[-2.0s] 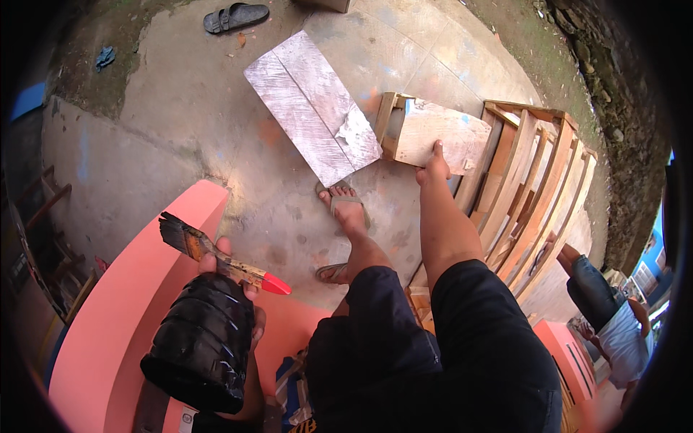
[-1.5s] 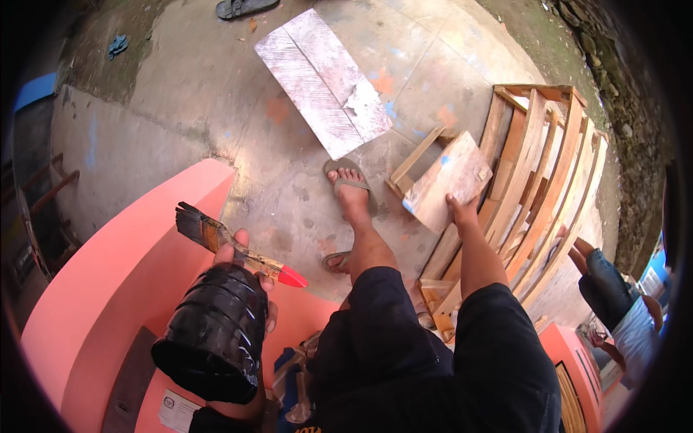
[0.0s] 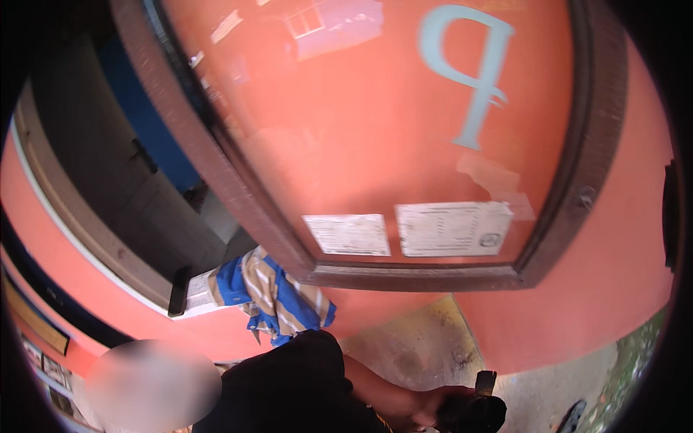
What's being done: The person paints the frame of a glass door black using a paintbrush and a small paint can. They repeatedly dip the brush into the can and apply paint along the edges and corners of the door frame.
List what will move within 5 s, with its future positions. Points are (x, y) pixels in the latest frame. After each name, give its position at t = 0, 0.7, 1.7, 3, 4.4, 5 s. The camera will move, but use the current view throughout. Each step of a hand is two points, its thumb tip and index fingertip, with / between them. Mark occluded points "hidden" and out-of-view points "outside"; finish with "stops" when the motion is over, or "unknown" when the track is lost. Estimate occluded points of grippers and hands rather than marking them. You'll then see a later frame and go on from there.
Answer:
paintbrush with red-tipped handle: (484, 390) (422, 355) (429, 361) (265, 388) (339, 353) (282, 356)
small black paint can: (472, 414) (425, 380) (357, 380) (319, 384) (326, 365) (327, 351)
left hand: (469, 390)/(477, 405) (402, 359)/(419, 369) (333, 362)/(362, 368) (283, 360)/(320, 358) (289, 350)/(318, 351) (291, 338)/(321, 338)
right hand: (448, 422)/(463, 415) (506, 408)/(511, 399) (440, 376)/(449, 369) (262, 388)/(271, 383) (355, 329)/(356, 331) (284, 372)/(284, 358)

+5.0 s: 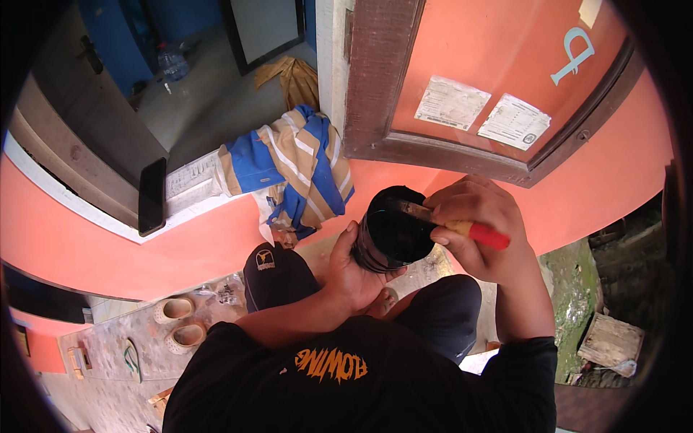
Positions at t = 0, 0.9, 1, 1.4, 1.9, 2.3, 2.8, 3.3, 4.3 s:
paintbrush with red-tipped handle: (433, 218) (433, 218) (440, 209) (506, 113) (512, 31) (490, 47) (489, 32) (493, 31) (513, 21)
small black paint can: (393, 229) (380, 235) (377, 234) (362, 216) (362, 220) (368, 220) (369, 221) (369, 225) (371, 230)
left hand: (346, 222)/(382, 217) (346, 225)/(376, 224) (342, 224)/(373, 222) (324, 212)/(365, 206) (330, 213)/(364, 210) (336, 212)/(369, 212) (337, 213)/(369, 212) (336, 215)/(369, 214) (340, 220)/(370, 217)
right hand: (432, 238)/(443, 217) (454, 203)/(448, 197) (465, 190)/(457, 185) (530, 134)/(533, 121) (532, 62)/(548, 53) (509, 73)/(527, 65) (505, 59)/(528, 55) (503, 56)/(530, 55) (525, 44)/(550, 46)

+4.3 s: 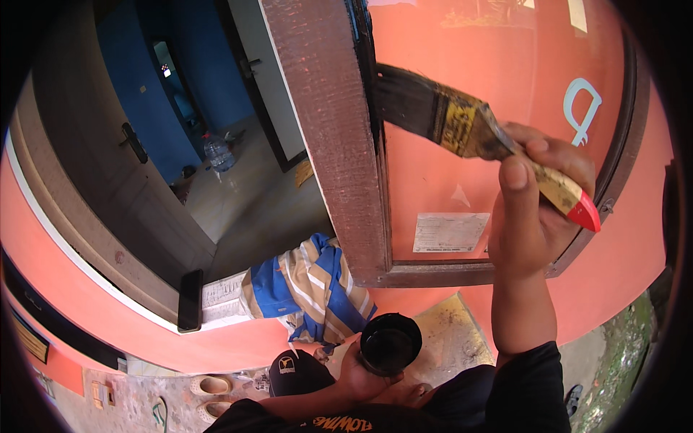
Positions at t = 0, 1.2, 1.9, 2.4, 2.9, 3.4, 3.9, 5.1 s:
paintbrush with red-tipped handle: (485, 134) (466, 177) (445, 232) (445, 232) (446, 233) (450, 232) (442, 251) (425, 292)
right hand: (503, 164)/(537, 150) (481, 206)/(504, 197) (456, 245)/(471, 244) (445, 254)/(467, 244) (445, 253)/(470, 246) (446, 257)/(477, 247) (439, 274)/(462, 271) (426, 303)/(442, 301)

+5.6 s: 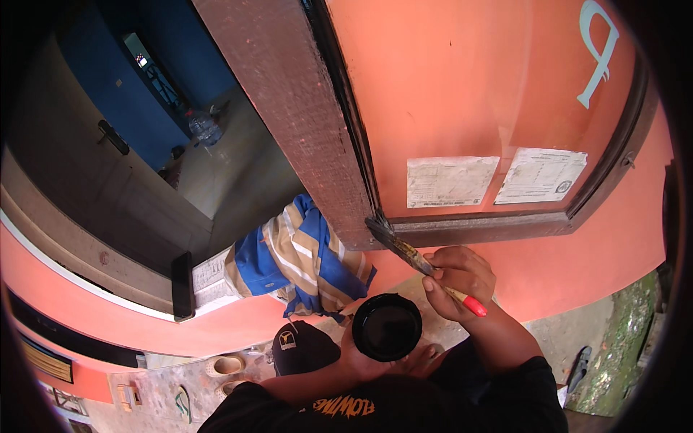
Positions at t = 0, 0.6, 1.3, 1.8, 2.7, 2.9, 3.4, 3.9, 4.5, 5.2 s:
paintbrush with red-tipped handle: (421, 263) (425, 270) (420, 270) (419, 279) (421, 275) (434, 269) (425, 266) (434, 274) (441, 240) (447, 242)
small black paint can: (387, 327) (384, 334) (383, 340) (385, 343) (387, 340) (390, 343) (390, 343) (388, 345) (392, 347) (394, 345)
left hand: (359, 310)/(400, 305) (354, 311)/(403, 312) (359, 314)/(406, 317) (365, 315)/(413, 317) (382, 309)/(436, 325) (386, 315)/(430, 326) (368, 324)/(403, 320) (369, 323)/(401, 317) (359, 323)/(405, 324) (365, 322)/(407, 323)
right hand: (423, 276)/(440, 275) (425, 281)/(442, 280) (420, 283)/(437, 282) (422, 291)/(438, 286) (422, 289)/(441, 284) (429, 289)/(452, 284) (423, 284)/(444, 282) (432, 292)/(450, 285) (455, 255)/(467, 242) (463, 256)/(473, 246)

